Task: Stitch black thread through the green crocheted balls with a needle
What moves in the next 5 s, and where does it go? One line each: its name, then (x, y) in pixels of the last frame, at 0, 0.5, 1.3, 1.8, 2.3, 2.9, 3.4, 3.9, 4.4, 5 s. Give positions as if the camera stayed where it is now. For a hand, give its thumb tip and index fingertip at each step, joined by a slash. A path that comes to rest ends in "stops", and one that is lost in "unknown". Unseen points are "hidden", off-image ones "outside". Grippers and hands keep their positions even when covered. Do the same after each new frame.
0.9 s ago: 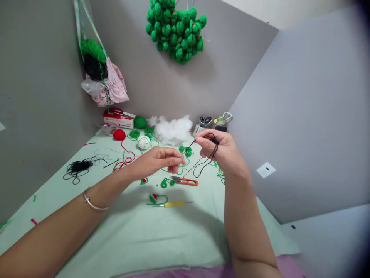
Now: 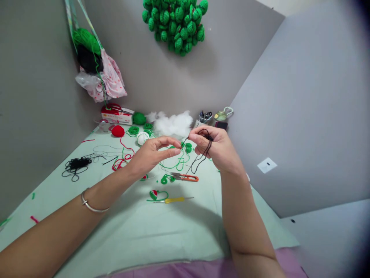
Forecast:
black thread: (199, 153) (198, 153) (184, 170) (183, 171) (183, 171) (183, 172) (182, 173) (186, 169) (185, 168) (184, 171)
left hand: (182, 151)/(181, 149) (178, 145)/(175, 148) (169, 150)/(168, 152) (169, 146)/(169, 148) (170, 148)/(168, 150) (170, 149)/(168, 150) (168, 149)/(166, 152) (157, 138)/(153, 139) (157, 136)/(155, 134) (170, 148)/(168, 152)
right hand: (189, 135)/(190, 140) (187, 139)/(189, 143) (173, 152)/(173, 150) (171, 150)/(174, 152) (170, 151)/(174, 154) (171, 150)/(174, 154) (169, 151)/(173, 155) (177, 146)/(180, 150) (178, 145)/(180, 149) (172, 149)/(175, 153)

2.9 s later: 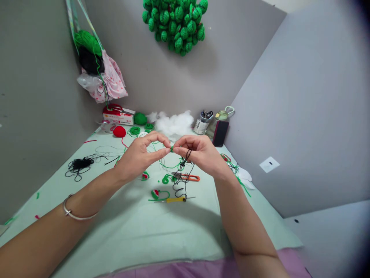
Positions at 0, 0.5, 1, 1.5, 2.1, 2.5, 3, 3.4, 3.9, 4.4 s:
black thread: (183, 171) (182, 172) (186, 169) (186, 168) (184, 170) (185, 170) (186, 170) (184, 170) (184, 171) (203, 159)
left hand: (170, 149)/(168, 149) (169, 149)/(166, 151) (158, 138)/(154, 139) (157, 136)/(156, 134) (171, 148)/(168, 152) (162, 139)/(158, 144) (168, 145)/(162, 149) (172, 151)/(170, 150) (145, 126)/(142, 128) (93, 103)/(91, 106)
right hand: (171, 149)/(175, 153) (170, 150)/(174, 155) (177, 145)/(181, 150) (178, 144)/(180, 149) (172, 149)/(175, 153) (176, 148)/(177, 152) (175, 147)/(177, 152) (172, 148)/(174, 153) (176, 152)/(178, 156) (214, 140)/(210, 142)

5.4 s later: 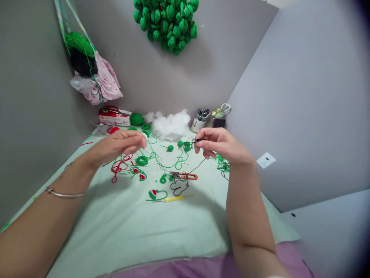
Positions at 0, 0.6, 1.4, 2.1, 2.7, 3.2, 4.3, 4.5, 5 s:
black thread: (188, 171) (208, 151) (197, 142) (188, 148) (192, 148) (210, 147) (194, 160) (181, 161) (165, 185)
left hand: (144, 138)/(144, 148) (108, 143)/(107, 137) (119, 132)/(118, 138) (172, 171)/(178, 148) unknown
right hand: (196, 143)/(198, 145) (213, 138)/(215, 140) (204, 142)/(207, 147) (188, 146)/(192, 149) (197, 151)/(199, 153) (215, 150)/(216, 151) (186, 153)/(188, 156) (190, 146)/(197, 154) (163, 161)/(162, 153)

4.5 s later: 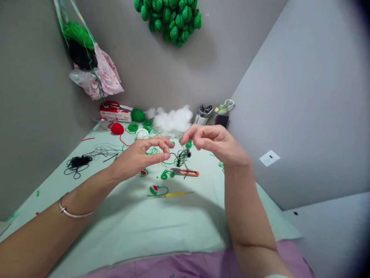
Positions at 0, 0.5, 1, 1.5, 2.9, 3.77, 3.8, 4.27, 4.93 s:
black thread: (182, 158) (166, 181) (166, 181) (166, 181) (167, 181) (169, 181) (169, 182) (168, 182) (173, 176)
left hand: (171, 156)/(167, 159) (167, 148)/(163, 152) (165, 149)/(163, 149) (167, 150)/(164, 150) (167, 148)/(164, 150) (101, 112)/(100, 112) (107, 114)/(105, 110) (142, 134)/(144, 143) (166, 156)/(170, 149)
right hand: (193, 142)/(199, 151) (164, 157)/(164, 149) (171, 149)/(171, 153) (168, 151)/(169, 154) (169, 149)/(169, 152) (188, 139)/(188, 141) (186, 140)/(186, 142) (185, 143)/(185, 146) (174, 149)/(175, 152)

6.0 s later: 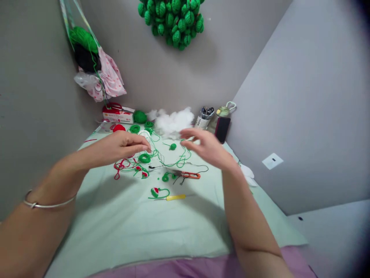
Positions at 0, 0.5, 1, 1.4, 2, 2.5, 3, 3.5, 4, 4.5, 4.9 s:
black thread: (145, 135) (143, 134) (176, 145) (164, 140) (102, 151) (123, 132) (135, 136) (132, 122) (165, 136) (159, 144) (157, 137)
right hand: (184, 143)/(181, 138) (180, 139)/(180, 146) (179, 143)/(178, 150) (184, 142)/(185, 149) (235, 133)/(239, 140) (71, 87)/(77, 107) (128, 124)/(126, 126) (176, 132)/(175, 140) (173, 137)/(176, 144) (166, 144)/(169, 150) (177, 135)/(179, 142)

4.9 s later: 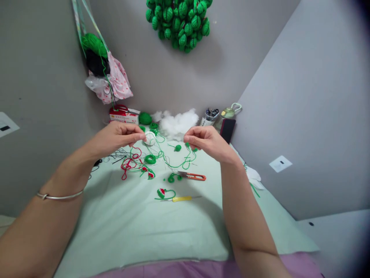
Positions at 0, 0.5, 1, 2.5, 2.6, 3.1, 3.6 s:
black thread: (165, 139) (156, 144) (156, 145) (160, 146) (160, 147) (160, 144) (164, 148)
sewing needle: hidden hidden hidden hidden (160, 160) (162, 154) (166, 143)
left hand: (145, 137)/(143, 142) (150, 132)/(148, 138) (152, 135)/(151, 140) (160, 142)/(159, 143) (160, 142)/(159, 144) (160, 139)/(157, 142) (166, 142)/(163, 146)
right hand: (184, 138)/(187, 144) (161, 153)/(162, 158) (155, 155)/(152, 154) (161, 160)/(160, 161) (160, 161)/(159, 161) (164, 155)/(162, 157) (169, 145)/(168, 149)

